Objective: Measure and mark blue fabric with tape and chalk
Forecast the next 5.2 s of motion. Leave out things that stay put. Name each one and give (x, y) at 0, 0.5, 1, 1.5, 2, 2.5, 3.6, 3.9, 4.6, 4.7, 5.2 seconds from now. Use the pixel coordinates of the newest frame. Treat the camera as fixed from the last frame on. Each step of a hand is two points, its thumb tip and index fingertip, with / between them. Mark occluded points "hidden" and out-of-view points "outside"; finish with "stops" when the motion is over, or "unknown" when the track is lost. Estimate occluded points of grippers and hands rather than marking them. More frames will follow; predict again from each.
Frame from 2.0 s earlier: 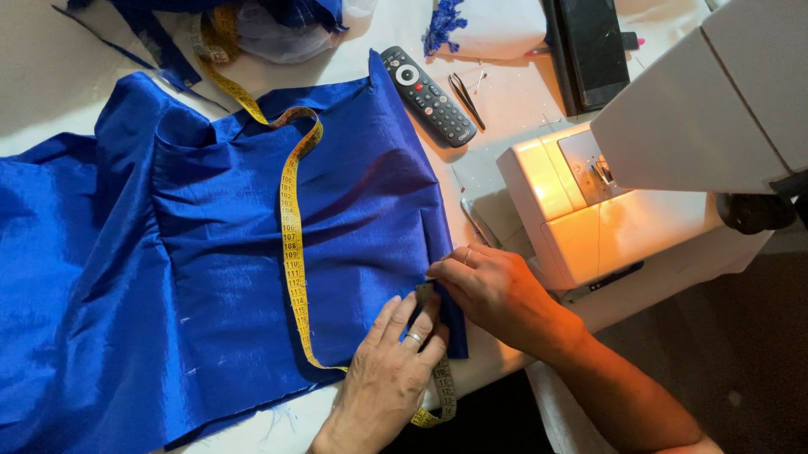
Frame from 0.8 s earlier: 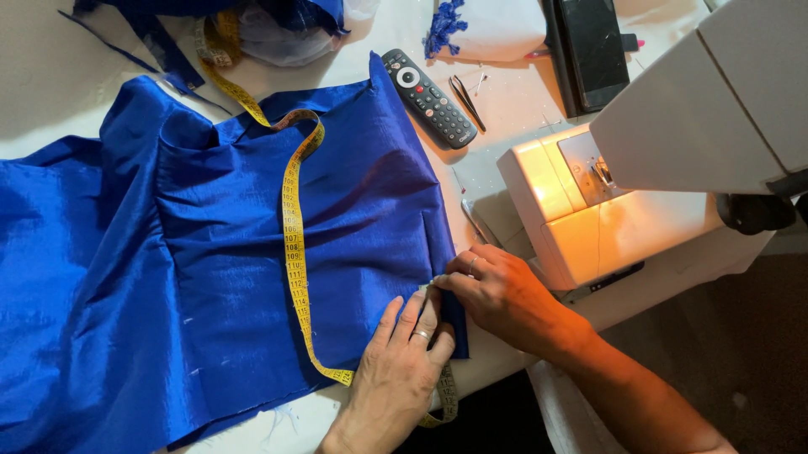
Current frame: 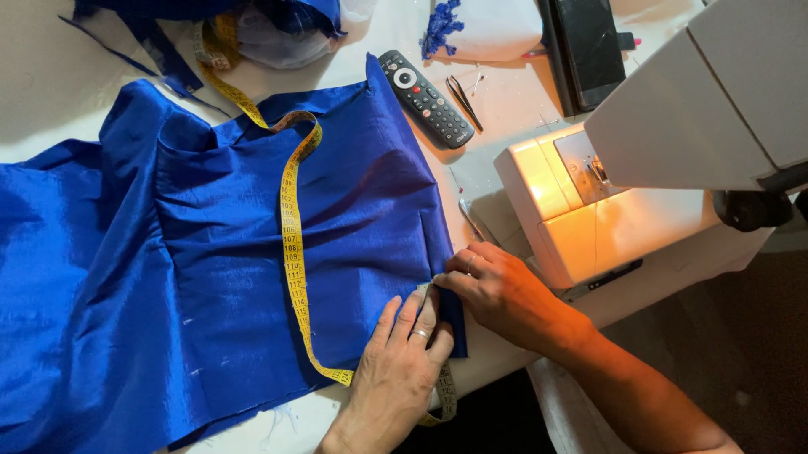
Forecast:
yellow measuring tape: (292, 233) (291, 232) (304, 237) (306, 251) (301, 235) (295, 240) (281, 216) stops
blue satin fabric piece: (202, 271) (202, 271) (202, 271) (202, 271) (196, 273) (211, 273) (282, 287) stops
small white chalk: (438, 277) (435, 277) (504, 297) (492, 305) hidden hidden hidden hidden hidden hidden hidden
left hand: (425, 359)/(447, 326) (424, 358)/(448, 326) (461, 383)/(455, 348) (430, 415)/(432, 413) (90, 418)/(81, 406) (256, 427)/(242, 374) (202, 217)/(171, 180) (221, 207)/(226, 183) (179, 219)/(137, 175) (176, 256)/(138, 179) (43, 233)/outside
right hand: (451, 276)/(440, 279) (443, 279)/(434, 281) (509, 301)/(500, 300) (513, 298)/(502, 321) (445, 358)/(449, 327) (474, 338)/(458, 316) (319, 294)/(325, 290) (272, 294)/(273, 275) (262, 323)/(243, 281) (259, 354)/(228, 305) (279, 384)/(207, 304)

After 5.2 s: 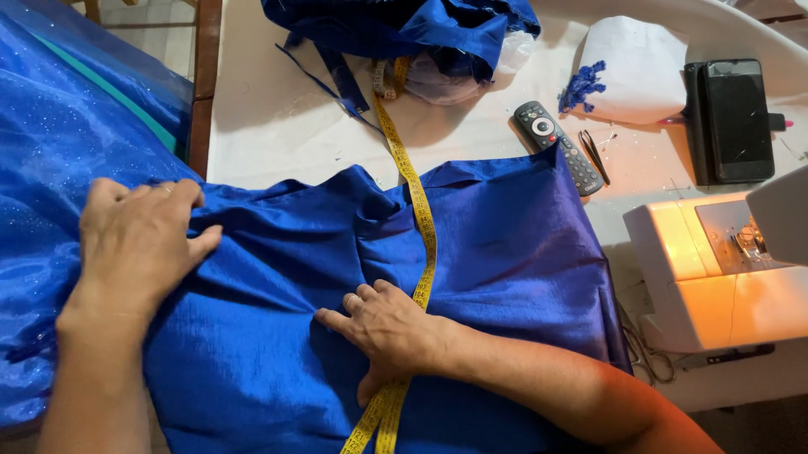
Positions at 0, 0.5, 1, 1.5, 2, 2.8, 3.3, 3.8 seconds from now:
left hand: (220, 232)/(190, 210) (383, 324)/(380, 300) (400, 343)/(335, 278) (373, 316)/(307, 270) (181, 305)/(148, 291) (253, 201)/(253, 192) (255, 224)/(250, 218) (217, 213)/(210, 203)
right hand: (364, 408)/(317, 316) (402, 243)/(398, 211) (414, 223)/(416, 205) (365, 316)/(380, 294) (358, 353)/(378, 316) (349, 334)/(354, 277) stops

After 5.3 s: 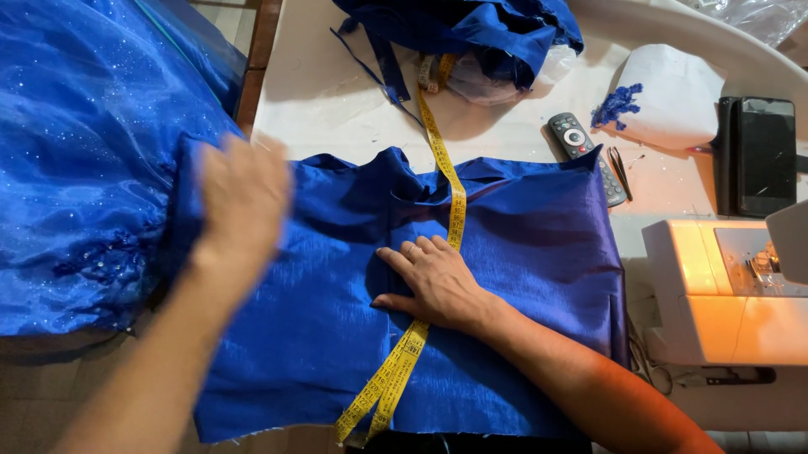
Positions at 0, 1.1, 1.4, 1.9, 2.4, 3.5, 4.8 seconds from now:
yellow measuring tape: (456, 232) (456, 232) (456, 232) (456, 232) (456, 232) (456, 232) (428, 239)
left hand: (273, 182)/(275, 160) (269, 260)/(220, 235) (223, 232)/(203, 238) (197, 225)/(179, 234) (413, 299)/(400, 253) (291, 296)/(300, 285) (363, 288)/(366, 283)
right hand: (374, 302)/(380, 251) (411, 279)/(426, 234) (385, 295)/(389, 258) (379, 306)/(396, 243) (401, 304)/(396, 247) (404, 279)/(417, 233) (472, 192)/(476, 177)

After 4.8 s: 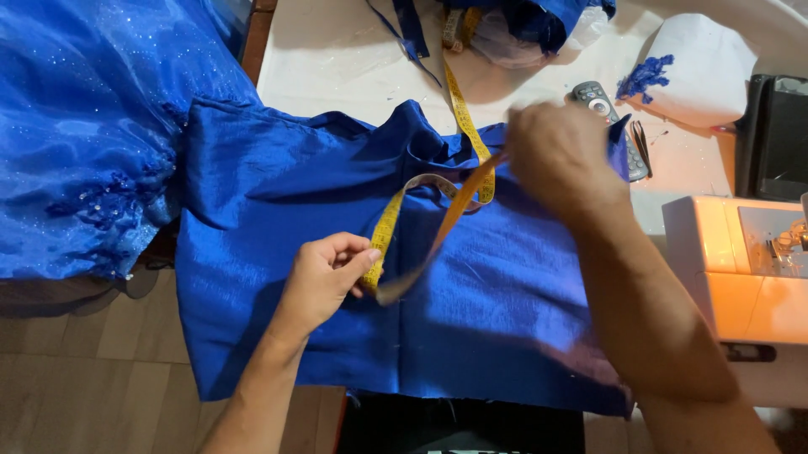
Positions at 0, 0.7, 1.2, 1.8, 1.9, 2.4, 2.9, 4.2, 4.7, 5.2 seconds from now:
yellow measuring tape: (457, 204) (458, 201) (448, 157) (433, 134) (437, 138) (440, 144) (435, 140) (427, 164) (355, 178) (363, 224)
left hand: (375, 256)/(378, 250) (394, 177)/(422, 161) (419, 246)/(430, 248) (365, 231)/(374, 222) (380, 229)/(394, 226) (392, 249)/(390, 242) (383, 273)/(374, 260) (362, 247)/(355, 243) (211, 274)/(201, 268) (315, 313)/(308, 286)
right hand: (495, 160)/(501, 145) (399, 239)/(439, 263) (436, 91)/(429, 108) (399, 238)/(387, 219) (388, 242)/(365, 213) (386, 215)/(388, 222) (393, 229)/(402, 241) (389, 316)/(389, 293) (419, 310)/(429, 316) (404, 285)/(407, 279)

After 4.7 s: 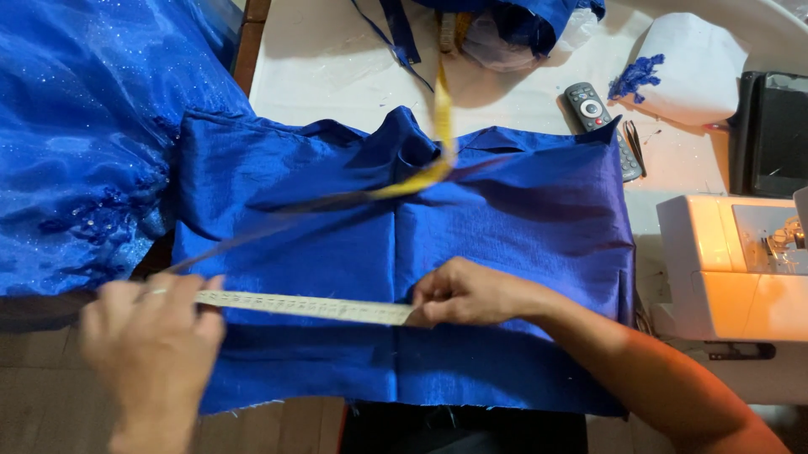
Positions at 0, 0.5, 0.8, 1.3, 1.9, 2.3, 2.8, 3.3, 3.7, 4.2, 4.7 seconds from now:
yellow measuring tape: (341, 199) (354, 241) (351, 241) (338, 249) (339, 251) (340, 249) (344, 246) (349, 243) (348, 243) stops
small white chalk: hidden hidden hidden hidden (403, 249) (405, 248) (406, 248) (408, 249) (407, 249) (419, 224) (402, 260)
left hand: (205, 290)/(195, 285) (310, 327)/(303, 300) (304, 297)/(304, 302) (334, 331)/(330, 302) (402, 354)/(389, 366) (398, 343)/(383, 361) (391, 346)/(363, 346) (387, 312)/(392, 305) (389, 312)/(391, 305) (383, 313)/(393, 306) (390, 316)/(398, 302)
right hand: (413, 322)/(424, 327) (398, 297)/(401, 291) (358, 274)/(374, 260) (365, 268)/(373, 271) (388, 272)/(394, 271) (387, 272)/(394, 273) (387, 274)/(395, 275) (391, 271)/(399, 273) (392, 272)/(398, 274) (412, 244)/(408, 240) (401, 262)/(397, 256)

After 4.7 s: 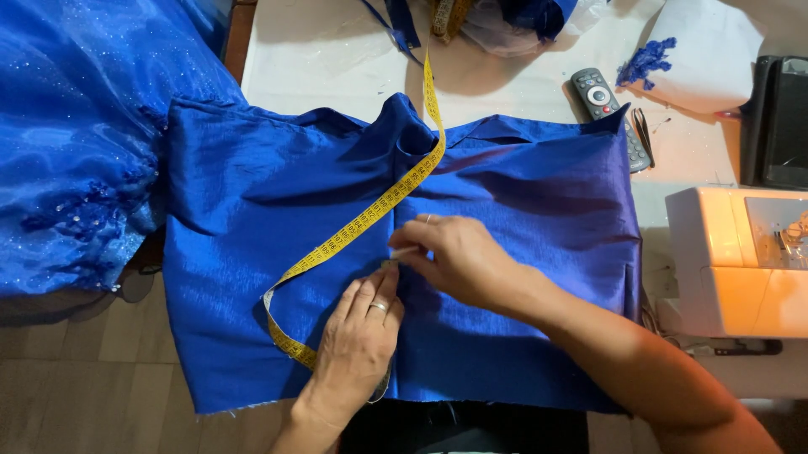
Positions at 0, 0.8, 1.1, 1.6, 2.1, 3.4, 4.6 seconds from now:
yellow measuring tape: (341, 238) (341, 240) (342, 240) (342, 240) (341, 240) (342, 240) (343, 190)
small white chalk: (401, 252) (394, 260) (386, 260) (392, 260) (396, 261) hidden hidden
left hand: (390, 310)/(398, 295) (397, 312)/(402, 300) (398, 314)/(405, 294) (397, 313)/(404, 294) (397, 314)/(404, 293) (386, 318)/(396, 302) (316, 201)/(320, 199)
right hand: (400, 255)/(397, 248) (408, 266)/(399, 258) (399, 268)/(387, 259) (409, 269)/(392, 260) (412, 265)/(396, 261) (398, 225)/(381, 200) (394, 278)/(398, 271)

